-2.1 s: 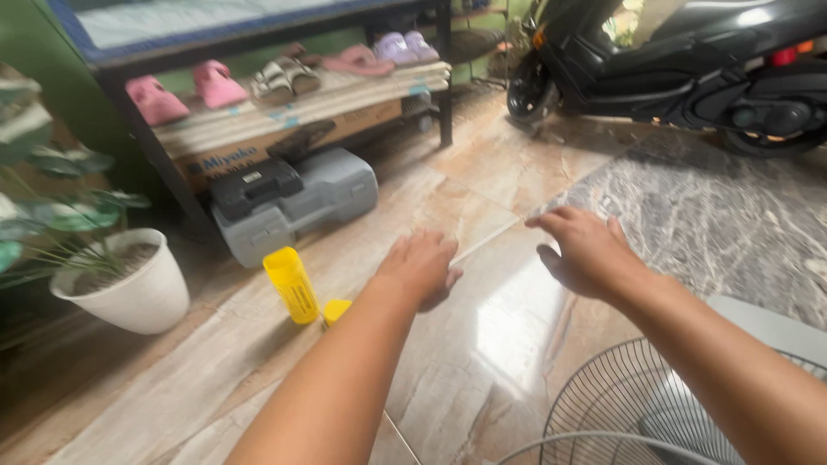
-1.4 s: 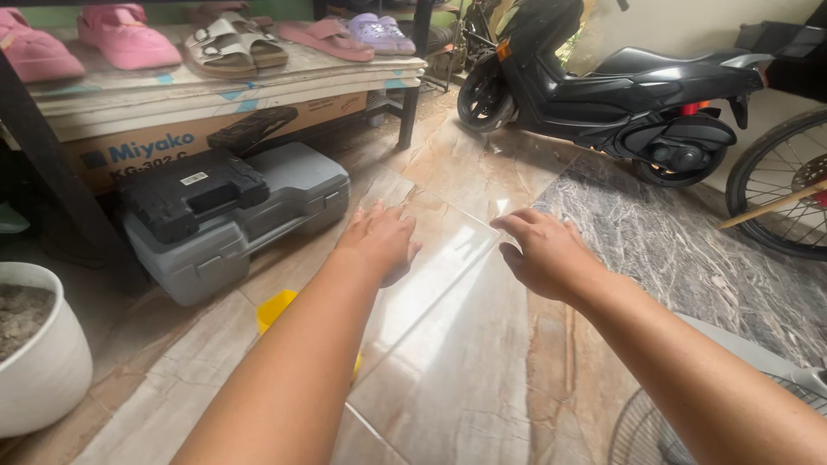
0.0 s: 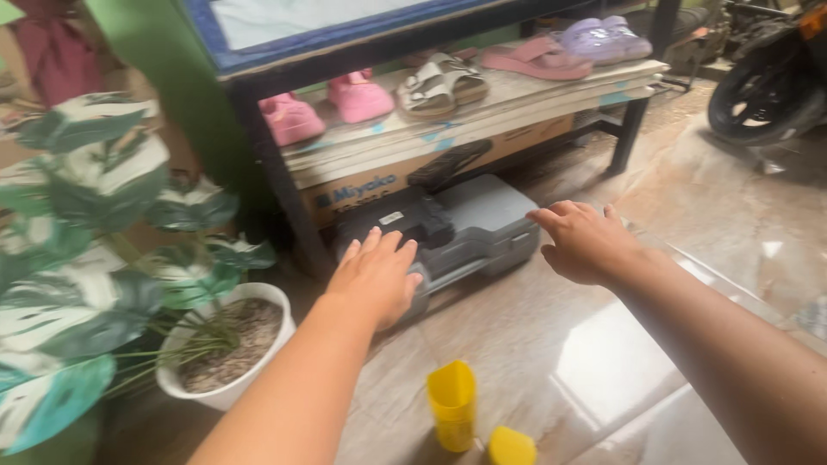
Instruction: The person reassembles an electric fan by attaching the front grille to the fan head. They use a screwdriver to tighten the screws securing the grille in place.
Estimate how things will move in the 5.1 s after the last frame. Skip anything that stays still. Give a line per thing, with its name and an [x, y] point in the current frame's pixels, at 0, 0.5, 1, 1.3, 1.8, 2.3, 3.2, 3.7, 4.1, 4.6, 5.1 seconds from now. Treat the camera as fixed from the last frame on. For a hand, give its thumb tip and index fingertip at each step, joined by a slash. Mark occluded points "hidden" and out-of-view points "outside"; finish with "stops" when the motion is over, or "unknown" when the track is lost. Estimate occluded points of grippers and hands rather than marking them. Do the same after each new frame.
small black tool case: [398, 222] [398, 222] [398, 222] [398, 222] [415, 230] [536, 243] [617, 336] [576, 305] stops
large gray toolbox: [465, 239] [465, 239] [465, 239] [465, 239] [465, 239] [465, 239] [434, 261] [436, 263] [442, 269] [440, 263] [434, 259]
left hand: [417, 280]/[411, 242] [432, 280]/[433, 243] [411, 277]/[404, 234] [413, 281]/[399, 233] [444, 282]/[427, 237] [443, 300]/[452, 271] [457, 316]/[459, 299] [415, 341]/[432, 311] [406, 340]/[416, 322] [402, 336]/[410, 320] [391, 336]/[401, 314]
right hand: [548, 250]/[533, 212] [572, 266]/[556, 228] [494, 254]/[497, 224] [454, 250]/[472, 223] [472, 251]/[510, 223] [592, 261]/[630, 238] [672, 346]/[675, 348] [554, 304]/[546, 273] [550, 309]/[556, 295] [548, 307]/[546, 288] [480, 307]/[467, 284]

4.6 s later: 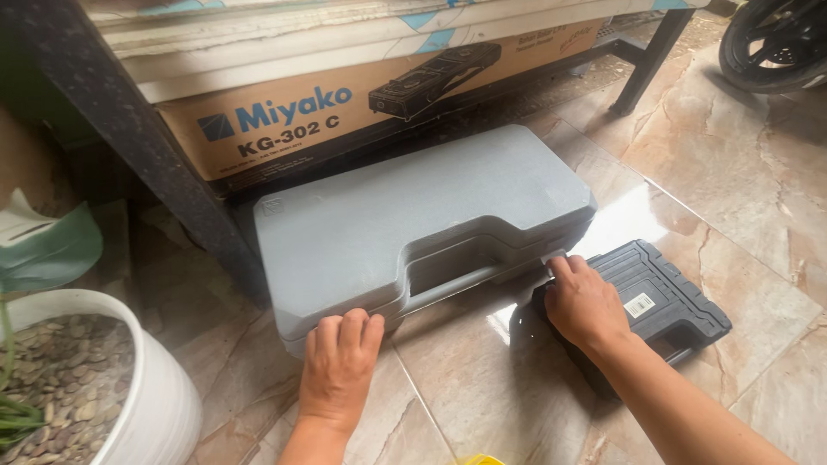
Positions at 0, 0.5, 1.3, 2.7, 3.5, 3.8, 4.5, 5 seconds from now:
large gray toolbox: [420, 235] [414, 232] [420, 234] [409, 215] [401, 213] [404, 214] [421, 236] [404, 241]
flag-patterned screwdriver: hidden hidden hidden [416, 281] [418, 282] [420, 270] [561, 230] [654, 215]
left hand: [362, 341]/[375, 320] [346, 345]/[360, 313] [377, 350]/[365, 329] [355, 233]/[375, 142] [353, 234]/[372, 145] [349, 234]/[369, 146] [353, 251]/[388, 198] [370, 315]/[407, 270]
right hand: [557, 290]/[552, 263] [470, 292]/[451, 260] [452, 297]/[454, 287] [441, 263]/[453, 255] [443, 275]/[454, 263] [444, 247]/[454, 249] [613, 185]/[600, 203] [717, 152]/[711, 171]

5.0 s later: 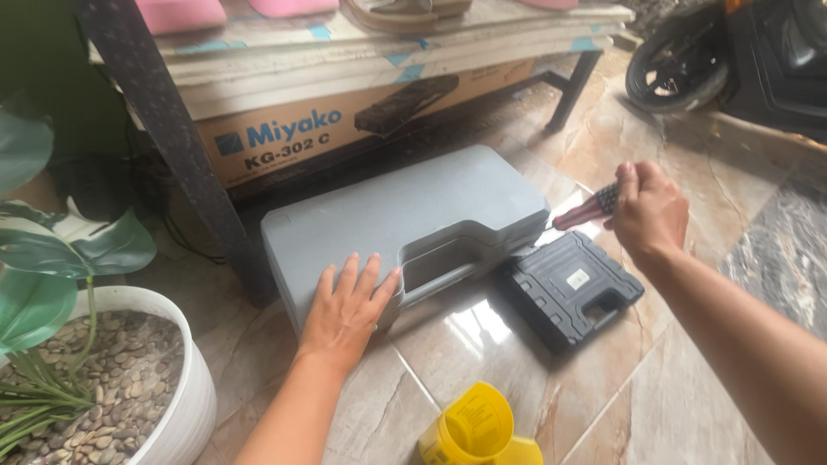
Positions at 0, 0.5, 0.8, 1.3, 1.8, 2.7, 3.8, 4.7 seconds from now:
large gray toolbox: [403, 235] [623, 317] stops
flag-patterned screwdriver: [584, 212] [637, 244] [704, 281] outside outside outside hidden hidden
left hand: [364, 308]/[395, 267] [487, 286]/[496, 273] [577, 299]/[585, 289] [727, 355]/[731, 345] outside outside outside outside
right hand: [622, 164]/[620, 179] [678, 204]/[687, 212] [719, 286]/[766, 274] outside outside outside unknown

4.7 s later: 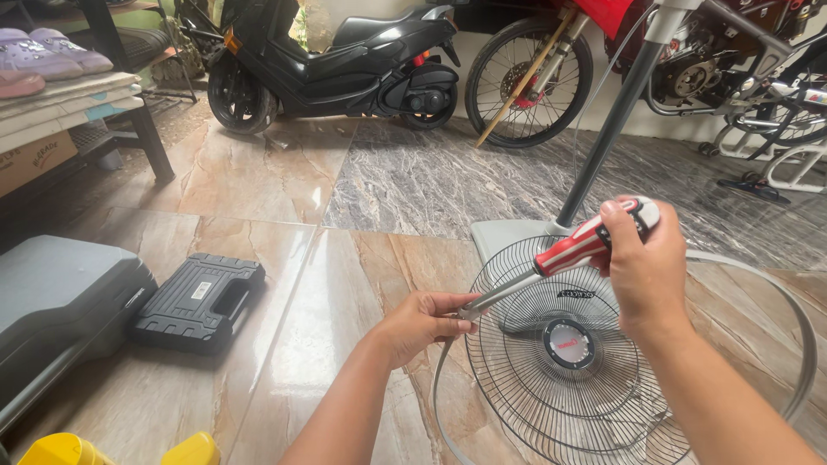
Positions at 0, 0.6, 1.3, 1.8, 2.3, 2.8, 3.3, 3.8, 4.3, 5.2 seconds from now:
flag-patterned screwdriver: [569, 253] [566, 251] [570, 263] [568, 261] [568, 261] [565, 258] [567, 272] [562, 267] [564, 256] [557, 254]
gray fan grille rim ring: [620, 368] [623, 380] [622, 384] [623, 396] [621, 398] [619, 392] [615, 395] [613, 389] [614, 393] [597, 384]
left hand: [469, 328]/[482, 299] [479, 340]/[498, 320] [488, 340]/[493, 318] [480, 340]/[486, 312] [485, 341]/[490, 322] [484, 340]/[486, 316] [481, 344]/[486, 321] [479, 340]/[486, 317] [486, 340]/[484, 317] [476, 327]/[479, 309]
right hand: [611, 207]/[619, 204] [605, 221]/[604, 197] [613, 225]/[613, 209] [622, 230]/[606, 208] [605, 233]/[602, 215] [598, 223]/[635, 187] [581, 226]/[606, 218] [592, 239]/[614, 212] [580, 219]/[628, 197] [591, 227]/[604, 203]

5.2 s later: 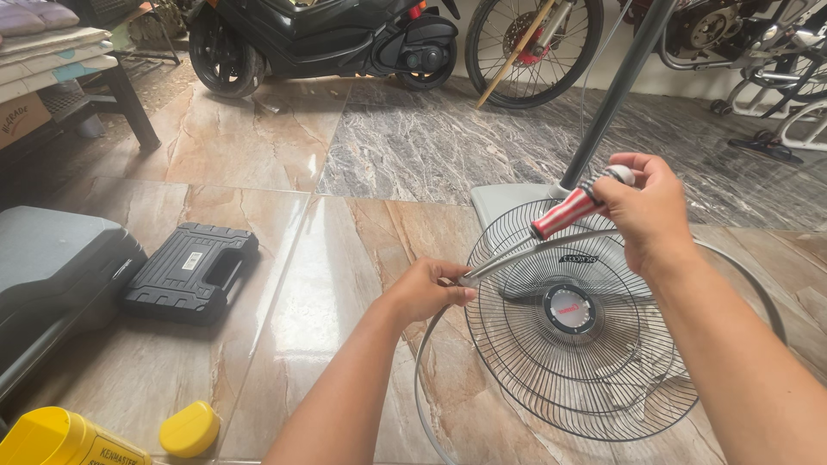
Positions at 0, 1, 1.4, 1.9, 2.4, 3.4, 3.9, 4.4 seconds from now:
flag-patterned screwdriver: [561, 217] [564, 220] [560, 225] [561, 227] [568, 230] [601, 245] [533, 312] [457, 388]
gray fan grille rim ring: [601, 351] [609, 358] [596, 359] [600, 362] [587, 355] [550, 355] [517, 356] [513, 355]
left hand: [475, 295]/[478, 276] [480, 311]/[481, 285] [479, 312]/[484, 290] [477, 314]/[479, 293] [474, 302]/[475, 274] [468, 299]/[462, 277] [451, 295]/[442, 273] [442, 292]/[438, 275]
right hand: [599, 186]/[614, 160] [594, 191]/[634, 155] [588, 171]/[597, 171] [603, 184]/[605, 166] [616, 197]/[609, 175] [648, 223]/[642, 214] [565, 280]/[562, 277] [487, 372]/[489, 369]

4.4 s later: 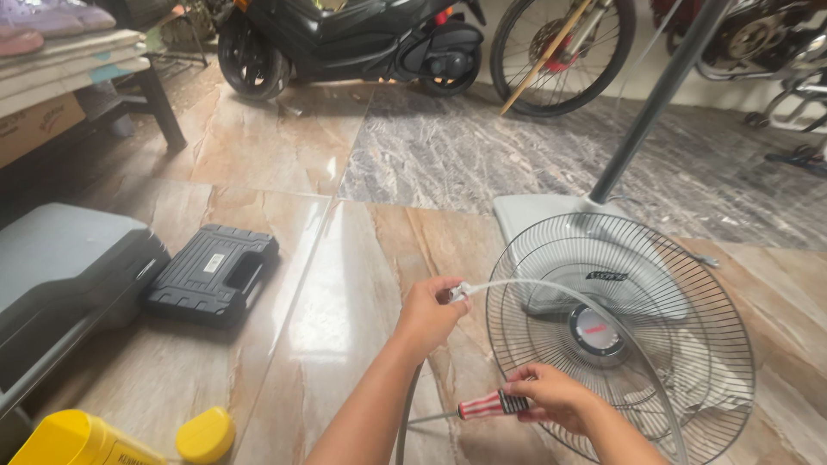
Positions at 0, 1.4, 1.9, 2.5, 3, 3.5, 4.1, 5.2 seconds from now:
flag-patterned screwdriver: [481, 407] [425, 396] [425, 396] [425, 396] hidden hidden hidden hidden
gray fan grille rim ring: [540, 375] [514, 369] [520, 343] [583, 321] [606, 329] [587, 325] [588, 332] [594, 335]
left hand: [467, 306]/[462, 288] [396, 294]/[394, 277] [372, 309]/[367, 292] [423, 302]/[415, 286] [464, 328]/[452, 310] [447, 325]/[439, 309] [446, 340]/[437, 322] [451, 338]/[439, 321]
right hand: [509, 389]/[510, 385] [624, 462]/[664, 444] [681, 392]/[702, 380] [735, 333]/[742, 325] [741, 337]/[740, 327] [708, 319]/[706, 310] [706, 325]/[707, 318] [720, 326]/[721, 318]

